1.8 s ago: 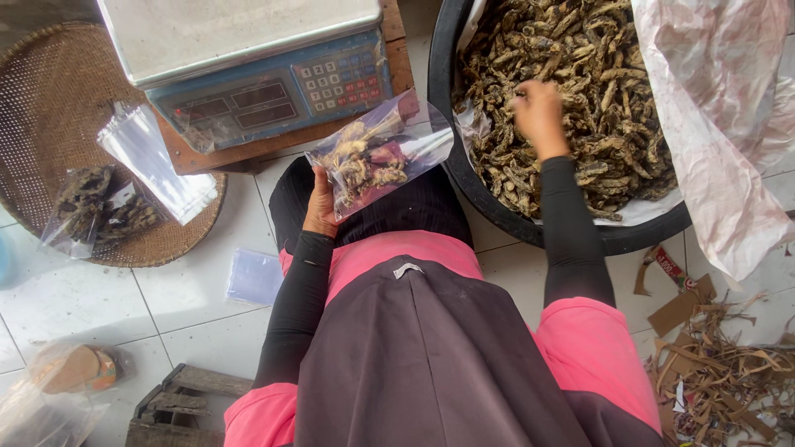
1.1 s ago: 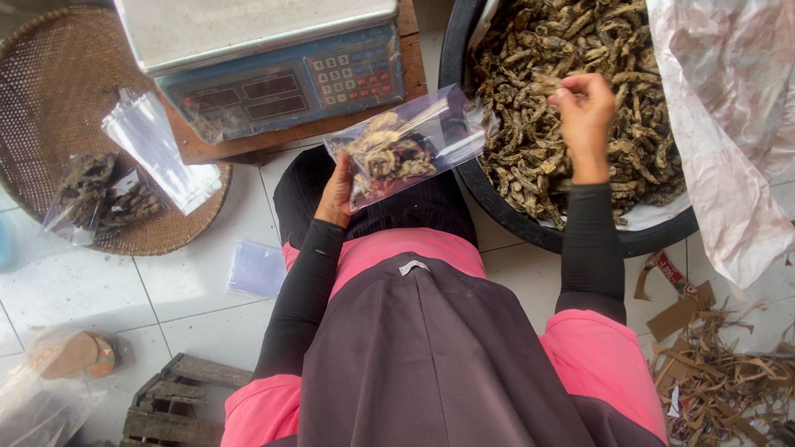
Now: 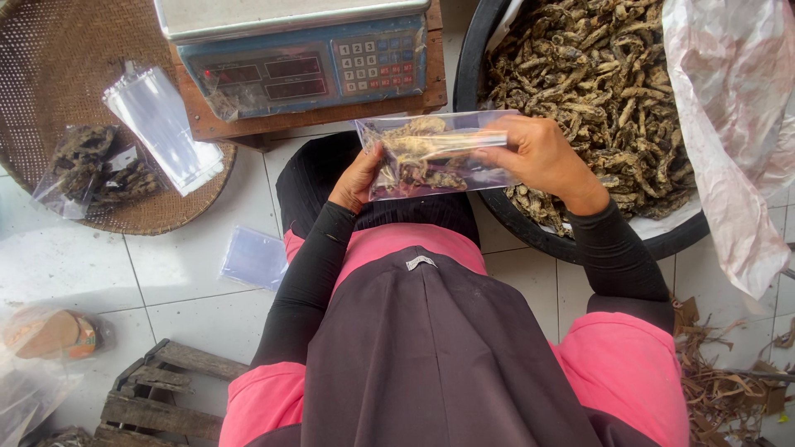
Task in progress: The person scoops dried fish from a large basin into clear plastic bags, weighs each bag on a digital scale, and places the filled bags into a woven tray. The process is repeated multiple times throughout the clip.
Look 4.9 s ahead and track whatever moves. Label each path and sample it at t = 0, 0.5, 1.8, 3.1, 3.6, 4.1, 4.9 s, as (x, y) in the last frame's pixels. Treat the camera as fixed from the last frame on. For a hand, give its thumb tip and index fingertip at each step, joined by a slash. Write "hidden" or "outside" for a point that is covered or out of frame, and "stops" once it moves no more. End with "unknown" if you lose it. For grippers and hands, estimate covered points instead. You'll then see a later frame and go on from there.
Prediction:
clear plastic bag of dried fish: (432, 154) (402, 140) (398, 136) (398, 140) (430, 142) (429, 136) (443, 149)
bunch of dried fish: hidden hidden hidden (532, 79) (574, 113) (518, 119) hidden
left hand: (376, 143)/(397, 135) (345, 143)/(382, 135) (343, 138)/(379, 129) (343, 139)/(375, 132) (373, 133)/(400, 131) (377, 136)/(410, 134) (390, 153)/(411, 139)
right hand: (478, 152)/(473, 137) (582, 68)/(577, 63) (600, 85)/(598, 81) (524, 90)/(529, 72) (584, 125)/(584, 102) (522, 141)/(534, 116) (506, 150)/(487, 119)

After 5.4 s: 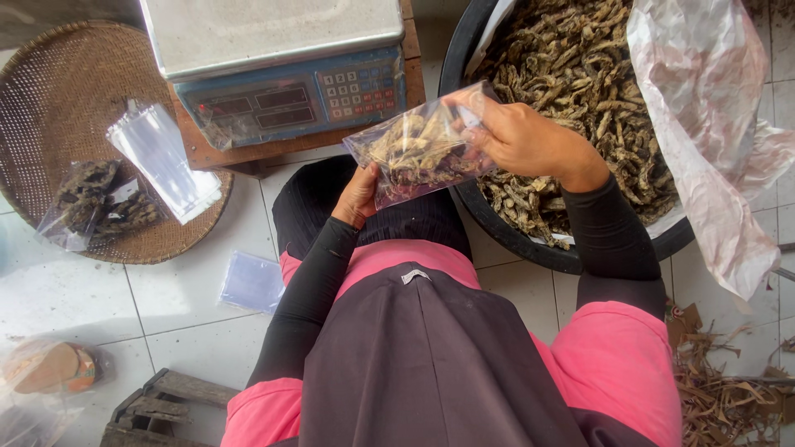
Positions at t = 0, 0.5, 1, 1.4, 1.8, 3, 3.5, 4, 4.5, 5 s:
clear plastic bag of dried fish: (422, 147) (384, 122) (329, 73) outside outside outside outside outside outside (290, 14)
left hand: (373, 164)/(393, 143) (326, 128)/(361, 116) (260, 91)/(288, 86) outside (114, 0)/outside (314, 190)/(309, 179) (300, 57)/(290, 33) (338, 12)/outside outside outside
right hand: (475, 128)/(454, 102) (401, 101)/(380, 67) outside outside outside (482, 122)/(499, 94) (525, 91)/(523, 94) (569, 88)/(569, 83) (511, 103)/(507, 98) (548, 17)/(543, 11)

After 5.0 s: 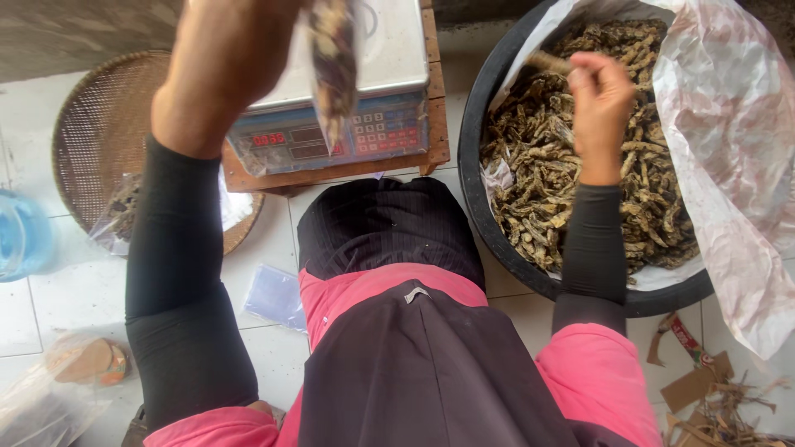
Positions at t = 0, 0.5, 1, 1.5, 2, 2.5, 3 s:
clear plastic bag of dried fish: (333, 62) (416, 88) (387, 73) (443, 76) (478, 126) (501, 113) (421, 156)
long dried fish piece: (555, 65) (464, 10) hidden hidden hidden hidden hidden
left hand: (294, 9)/(309, 12) (423, 63)/(414, 54) (391, 38)/(385, 35) (454, 45)/(463, 44) (480, 105)/(483, 89) (417, 146)/(461, 166) (364, 170)/(409, 154)
right hand: (575, 67)/(571, 62) (520, 20)/(517, 15) (437, 53)/(454, 47) (467, 71)/(469, 56) (494, 129)/(508, 121) (517, 168)/(519, 169) (517, 173)/(521, 144)

